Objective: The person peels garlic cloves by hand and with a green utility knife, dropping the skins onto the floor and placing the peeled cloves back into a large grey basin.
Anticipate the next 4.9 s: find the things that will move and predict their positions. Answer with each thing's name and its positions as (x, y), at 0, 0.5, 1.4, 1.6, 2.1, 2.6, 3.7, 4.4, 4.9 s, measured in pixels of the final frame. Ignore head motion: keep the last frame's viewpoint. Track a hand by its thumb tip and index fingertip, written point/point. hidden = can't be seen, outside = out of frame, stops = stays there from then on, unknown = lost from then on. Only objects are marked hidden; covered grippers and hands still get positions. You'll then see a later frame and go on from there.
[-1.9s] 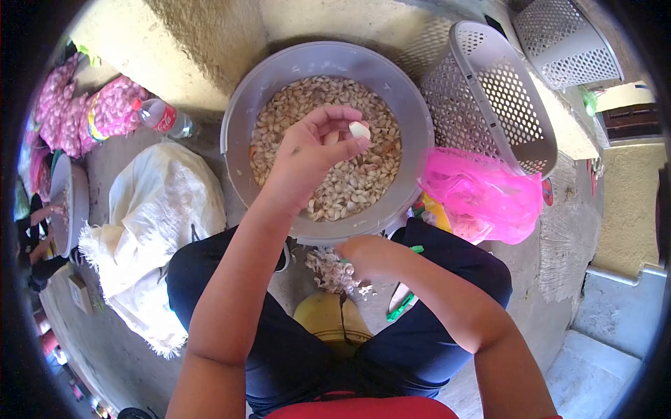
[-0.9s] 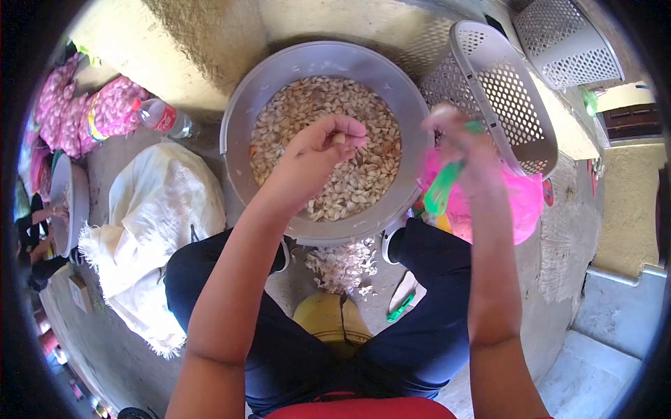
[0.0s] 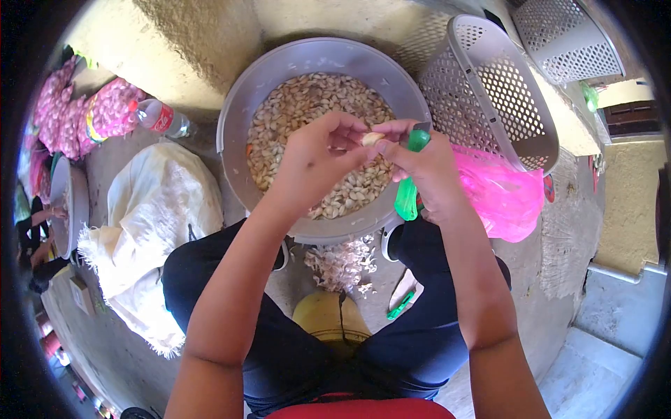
green utility knife: (411, 173) (420, 152) (416, 156) (412, 158) (412, 154) (409, 155) (402, 159) (399, 187) (400, 166)
small garlic clove: (372, 138) (374, 134) (372, 145) (372, 149) (372, 139) (373, 144) (348, 121) (360, 134) (363, 141)
left hand: (371, 148)/(363, 133) (366, 143)/(363, 137) (368, 153)/(369, 146) (369, 156)/(368, 149) (368, 148)/(370, 141) (370, 152)/(368, 142) (346, 127)/(351, 112) (361, 142)/(357, 125) (366, 150)/(363, 133)
right hand: (378, 144)/(376, 136) (386, 143)/(386, 130) (383, 151)/(392, 142) (383, 157)/(390, 147) (380, 146)/(386, 136) (384, 150)/(391, 139) (375, 155)/(382, 144) (382, 139)/(368, 140) (372, 150)/(375, 151)

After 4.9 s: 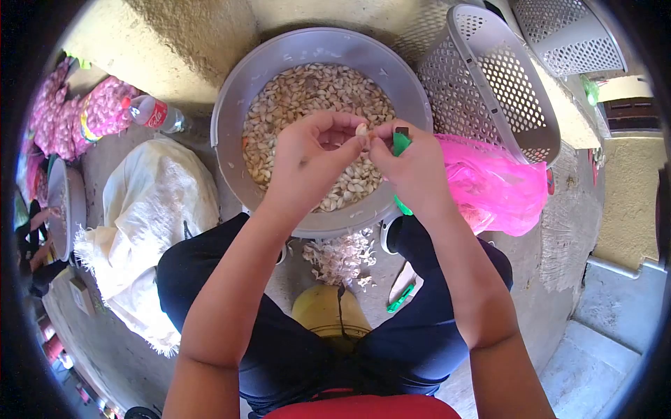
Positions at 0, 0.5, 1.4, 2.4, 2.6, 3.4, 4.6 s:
green utility knife: (401, 157) (389, 182) (402, 157) (414, 152) (407, 151) (403, 164) (404, 167)
left hand: (365, 141)/(361, 123) (350, 132)/(368, 127) (366, 142)/(365, 118) (356, 135)/(363, 118) stops
right hand: (371, 141)/(374, 141) (374, 138)/(373, 137) (375, 132)/(375, 132) (389, 128)/(386, 123) (376, 130)/(378, 126) (372, 130)/(373, 133) (374, 130)/(374, 133)

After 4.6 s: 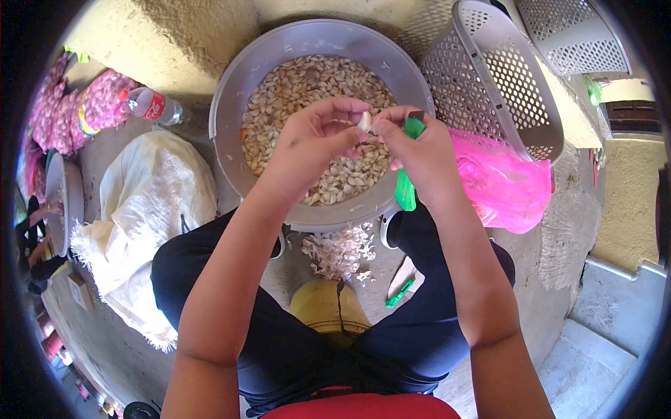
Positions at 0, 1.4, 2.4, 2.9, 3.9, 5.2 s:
green utility knife: (409, 160) (402, 130) (403, 131) (412, 158) (409, 161) (389, 142)
small garlic clove: (365, 122) (381, 130) (371, 124) (369, 122) (370, 120) (343, 115)
left hand: (363, 131)/(367, 110) (367, 132)/(375, 125) (354, 124)/(363, 119) (353, 122)/(361, 116) (362, 124)/(360, 115) (331, 105)/(337, 104)
right hand: (378, 121)/(378, 125) (385, 131)/(402, 115) (384, 130)/(404, 116) (380, 120)/(379, 111) (378, 120)/(378, 117) (363, 148)/(367, 139)

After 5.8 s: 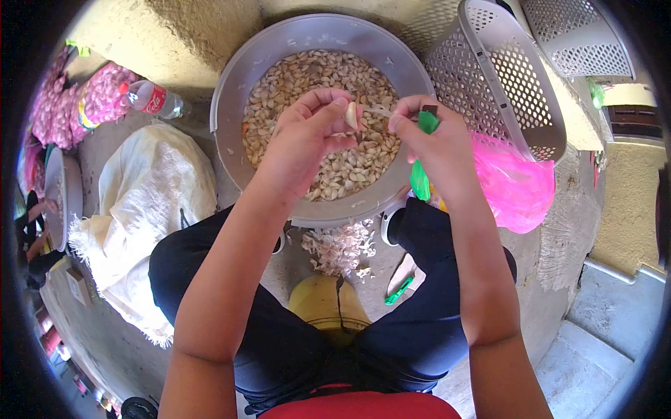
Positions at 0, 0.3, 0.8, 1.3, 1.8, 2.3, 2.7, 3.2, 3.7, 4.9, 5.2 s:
green utility knife: (424, 153) (411, 155) (414, 142) (409, 152) (414, 140) (403, 133) (405, 132) (404, 167) (403, 180) (423, 247) (423, 245)
small garlic clove: (352, 115) (364, 122) (365, 118) (364, 115) (371, 119) (373, 116) (350, 107) (349, 131) (339, 120) (339, 128) (345, 134)
papery garlic skin: hidden hidden hidden hidden hidden hidden (368, 123) (372, 122) (362, 148) hidden hidden
left hand: (341, 102)/(348, 99) (361, 113)/(362, 108) (359, 112)/(351, 105) (354, 110)/(347, 103) (369, 122)/(358, 108) (367, 119)/(355, 108) (336, 98)/(334, 90) (346, 111)/(359, 103) (334, 96)/(344, 91) (345, 108)/(349, 109) (352, 115)/(354, 114)
right hand: (394, 121)/(396, 118) (376, 123)/(381, 120) (373, 122)/(379, 114) (375, 123)/(376, 116) (378, 128)/(383, 119) (374, 130)/(386, 123) (374, 129)/(381, 125) (381, 123)/(382, 124) (382, 144)/(379, 143) (367, 255)/(364, 250) (356, 248)/(363, 241)

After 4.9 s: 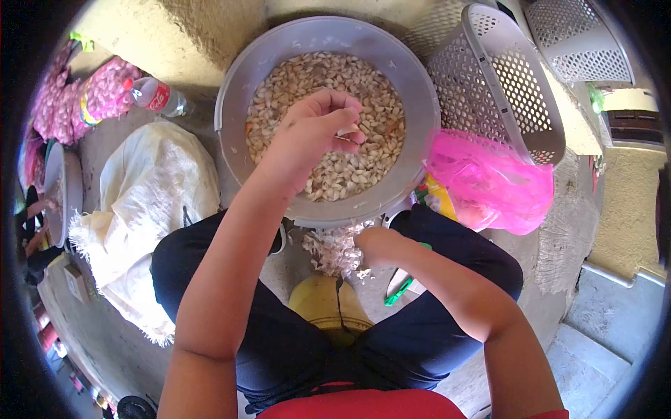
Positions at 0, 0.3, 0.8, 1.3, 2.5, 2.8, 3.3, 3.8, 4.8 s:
green utility knife: (425, 247) (425, 246) (389, 225) (504, 143) (353, 180) (347, 188) (348, 185) (425, 115) (414, 114)
small garlic clove: (348, 129) (354, 135) (371, 174) hidden hidden hidden hidden hidden hidden
large unpeeled garlic clove: hidden hidden hidden hidden hidden hidden hidden (384, 91) (387, 59)
handful of unpeeled garlic cloves: hidden hidden hidden hidden hidden hidden (303, 132) (365, 114) (340, 90)
left hand: (355, 110)/(359, 111) (361, 116)/(363, 116) (383, 181)/(369, 164) (362, 213)/(347, 201) (307, 124)/(313, 118) (307, 135)/(318, 123) (313, 127)/(309, 124) (390, 99)/(391, 90) (362, 53)/(369, 54)
right hand: (370, 255)/(367, 250) (359, 248)/(366, 241) (380, 158)/(370, 173) (530, 111)/(518, 101) (375, 189)/(371, 180) (373, 199)/(366, 186) (369, 196)/(364, 183) (407, 102)/(416, 90) (404, 56)/(389, 55)

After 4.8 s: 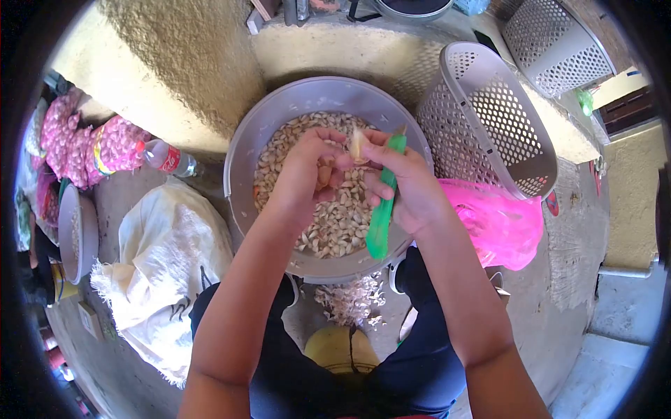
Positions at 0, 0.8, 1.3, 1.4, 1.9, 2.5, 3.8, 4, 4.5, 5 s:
green utility knife: (387, 193) (399, 195) (395, 199) (393, 203) (399, 203) (391, 203) (391, 207) (387, 208) stops
large unpeeled garlic clove: (359, 146) (377, 150) (367, 158) (364, 160) (368, 162) (358, 172) (361, 173) (360, 173) (360, 176) (356, 181)
handful of unpeeled garlic cloves: (324, 176) (333, 164) (333, 169) (329, 166) (335, 173) hidden hidden hidden hidden (314, 166)
left hand: (338, 141)/(346, 137) (362, 162)/(361, 158) (353, 170)/(347, 169) (351, 170)/(345, 170) (354, 173)/(352, 161) (352, 189)/(341, 183) (348, 189)/(345, 181) (353, 195)/(345, 185) (355, 200)/(347, 190) (342, 170)/(338, 172)
right hand: (372, 142)/(362, 138) (380, 153)/(381, 142) (370, 159)/(368, 152) (366, 161)/(364, 154) (375, 155)/(369, 158) (355, 171)/(363, 170) (358, 169)/(364, 170) (356, 171)/(363, 173) (357, 176)/(362, 178) (355, 168)/(355, 182)

